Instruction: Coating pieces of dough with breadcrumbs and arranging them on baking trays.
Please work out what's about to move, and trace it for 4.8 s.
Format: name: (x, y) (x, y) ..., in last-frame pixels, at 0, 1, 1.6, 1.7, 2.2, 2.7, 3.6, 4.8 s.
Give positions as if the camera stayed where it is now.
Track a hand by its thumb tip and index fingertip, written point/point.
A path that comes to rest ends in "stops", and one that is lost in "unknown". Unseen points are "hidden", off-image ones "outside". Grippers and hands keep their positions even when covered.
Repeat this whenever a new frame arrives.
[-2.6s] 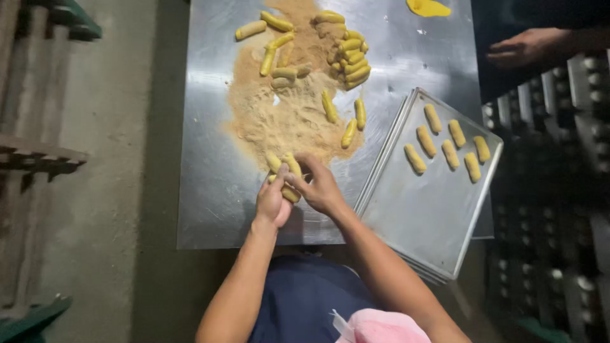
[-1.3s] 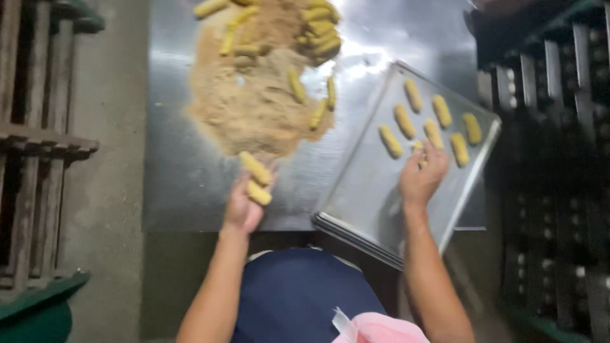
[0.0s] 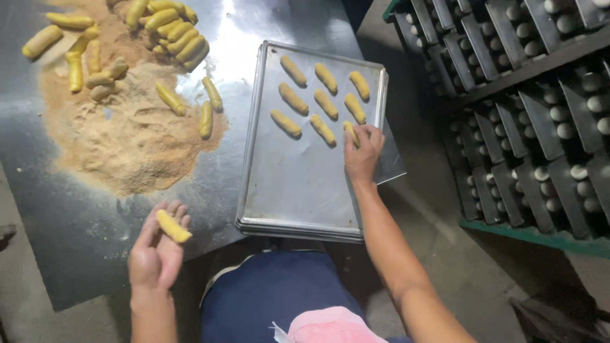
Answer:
yellow dough roll: (173, 227) (268, 150) (265, 144) stops
yellow dough roll: (213, 93) (213, 93) (213, 93) (213, 93) (178, 92) (148, 138) hidden (159, 112)
yellow dough roll: (206, 119) (206, 119) (206, 119) (206, 119) (176, 96) (134, 111) hidden hidden
yellow dough roll: (171, 98) (171, 98) (171, 98) (171, 98) (167, 95) (124, 108) (114, 114) (72, 108)
left hand: (151, 218)/(165, 201) (79, 277)/(111, 250) (120, 278)/(143, 259) (114, 275)/(137, 256) (140, 175)/(115, 159) (122, 127)/(98, 109) (124, 122)/(101, 114) (96, 115)/(96, 102)
right hand: (350, 137)/(353, 130) (265, 154)/(270, 143) (266, 148)/(269, 141) (265, 147)/(270, 135) (180, 101)/(190, 85) (186, 88)/(192, 75) (163, 109)/(175, 104) (140, 116)/(153, 108)

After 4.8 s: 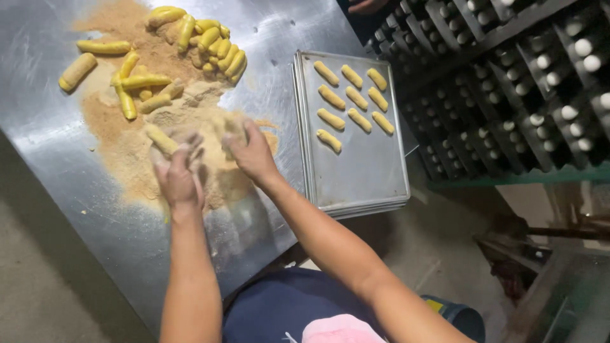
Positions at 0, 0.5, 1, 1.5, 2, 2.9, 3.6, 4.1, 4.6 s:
yellow dough roll: (329, 140) (329, 140) (329, 140) (329, 140) (329, 140) (329, 140) (329, 140) (329, 140) (311, 141)
yellow dough roll: (232, 129) (234, 136) (266, 147) (340, 148) (345, 127) (348, 141) (348, 141) (351, 140) (353, 153)
yellow dough roll: hidden (219, 164) (231, 179) (221, 215) (214, 229) (224, 171) (372, 149) (367, 148) (367, 148)
yellow dough roll: (162, 140) (190, 162) (214, 185) (210, 220) (204, 236) (162, 224) (185, 268) (223, 268) (228, 272)
left hand: (184, 142)/(174, 130) (204, 159)/(203, 146) (220, 179)/(214, 165) (214, 214)/(211, 202) (208, 231)/(205, 216) (179, 218)/(180, 207) (170, 268)/(172, 253) (208, 268)/(208, 255) (214, 273)/(216, 259)
right hand: (224, 135)/(226, 126) (235, 150)/(232, 136) (278, 139)/(256, 138) (350, 151)/(338, 138) (353, 148)/(350, 126) (219, 188)/(216, 175) (378, 154)/(379, 142) (351, 147)/(355, 132) (308, 150)/(311, 132)

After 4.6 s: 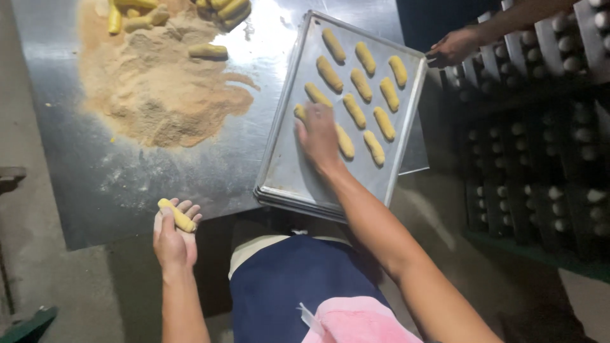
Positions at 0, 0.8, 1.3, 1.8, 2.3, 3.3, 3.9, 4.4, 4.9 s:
yellow dough roll: (302, 114) (310, 134) stops
yellow dough roll: (374, 148) (375, 145) (383, 157) stops
yellow dough roll: (177, 215) (213, 183) (289, 161) (300, 162) (304, 164) (313, 166) stops
yellow dough roll: (208, 52) (208, 52) (208, 52) (208, 52) (208, 52) (186, 79) (199, 92) (203, 73) (156, 68)
yellow dough roll: hidden (177, 104) (177, 104) (177, 104) (177, 104) hidden outside outside outside
left hand: (162, 210)/(174, 200) (199, 183)/(210, 165) (259, 168)/(281, 153) (184, 251)/(189, 240) (173, 238)/(183, 229) (184, 111)/(173, 92) (161, 102)/(150, 99) (161, 120)/(156, 111) (118, 73)/(136, 70)
right hand: (298, 123)/(307, 104) (372, 154)/(379, 140) (283, 175)/(287, 154) (299, 171)/(303, 156) (284, 135)/(287, 117) (202, 101)/(192, 90) (205, 110)/(207, 98) (205, 86)/(210, 78) (156, 83)/(163, 64)

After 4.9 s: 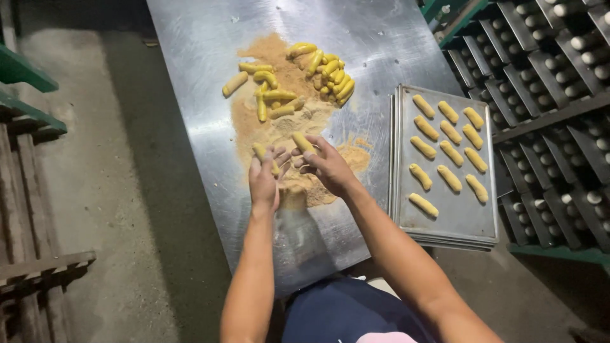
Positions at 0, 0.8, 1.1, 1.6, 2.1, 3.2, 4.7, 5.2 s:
yellow dough roll: (423, 205) (423, 205) (423, 205) (423, 205) (427, 213) hidden (429, 217) (429, 217)
yellow dough roll: (303, 144) (463, 212) (461, 208) (456, 212) stops
yellow dough roll: (266, 158) (258, 283) (373, 265) (401, 270) hidden hidden hidden hidden
left hand: (267, 151)/(274, 146) (210, 273)/(211, 258) (297, 256)/(295, 244) (319, 251)/(328, 224) (292, 276)/(284, 262) (444, 196)/(430, 168) (439, 150)/(432, 125) (440, 143)/(431, 120)
right hand: (304, 156)/(301, 139) (451, 215)/(455, 206) (453, 215)/(457, 204) (368, 255)/(365, 227) (439, 229)/(436, 215) (464, 194)/(472, 173) (451, 147)/(455, 125) (441, 147)/(445, 123)

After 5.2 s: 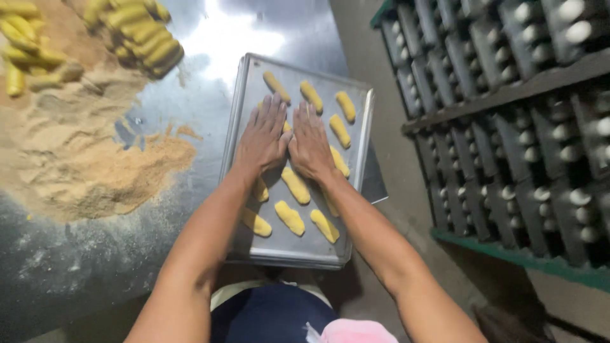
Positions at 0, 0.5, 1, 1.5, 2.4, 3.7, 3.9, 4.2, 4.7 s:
left hand: (291, 132)/(282, 101) (296, 129)/(282, 95) (289, 129)/(275, 97) (287, 104)/(281, 75) (275, 219)/(262, 185) outside (10, 220)/(41, 201) (110, 239)/(131, 218) (231, 249)/(220, 238)
right hand: (295, 137)/(300, 106) (315, 143)/(325, 116) (320, 134)/(331, 109) (305, 102)/(315, 76) (307, 170)/(317, 143) (44, 213)/(68, 194) outside (260, 221)/(260, 196) (353, 242)/(359, 231)

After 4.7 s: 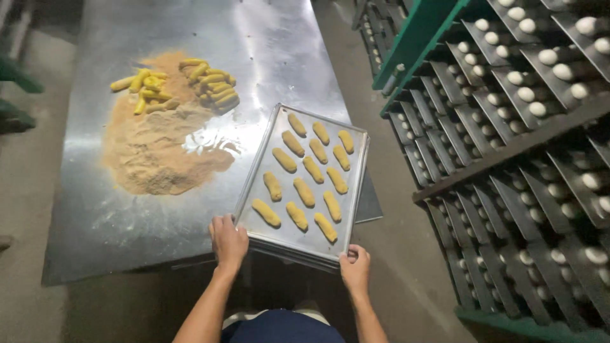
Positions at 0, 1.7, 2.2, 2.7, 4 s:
yellow dough roll: (313, 170) outside hidden hidden hidden
yellow dough roll: (336, 180) outside hidden hidden hidden
yellow dough roll: (273, 186) outside hidden hidden hidden
yellow dough roll: (304, 191) outside hidden hidden hidden
yellow dough roll: (332, 206) (47, 237) hidden hidden hidden
yellow dough roll: (266, 212) outside hidden hidden hidden
yellow dough roll: (296, 215) (38, 277) hidden hidden hidden
metal baking tray with dough rolls: (303, 181) outside hidden hidden hidden
left hand: (239, 227)/(233, 217) outside unknown

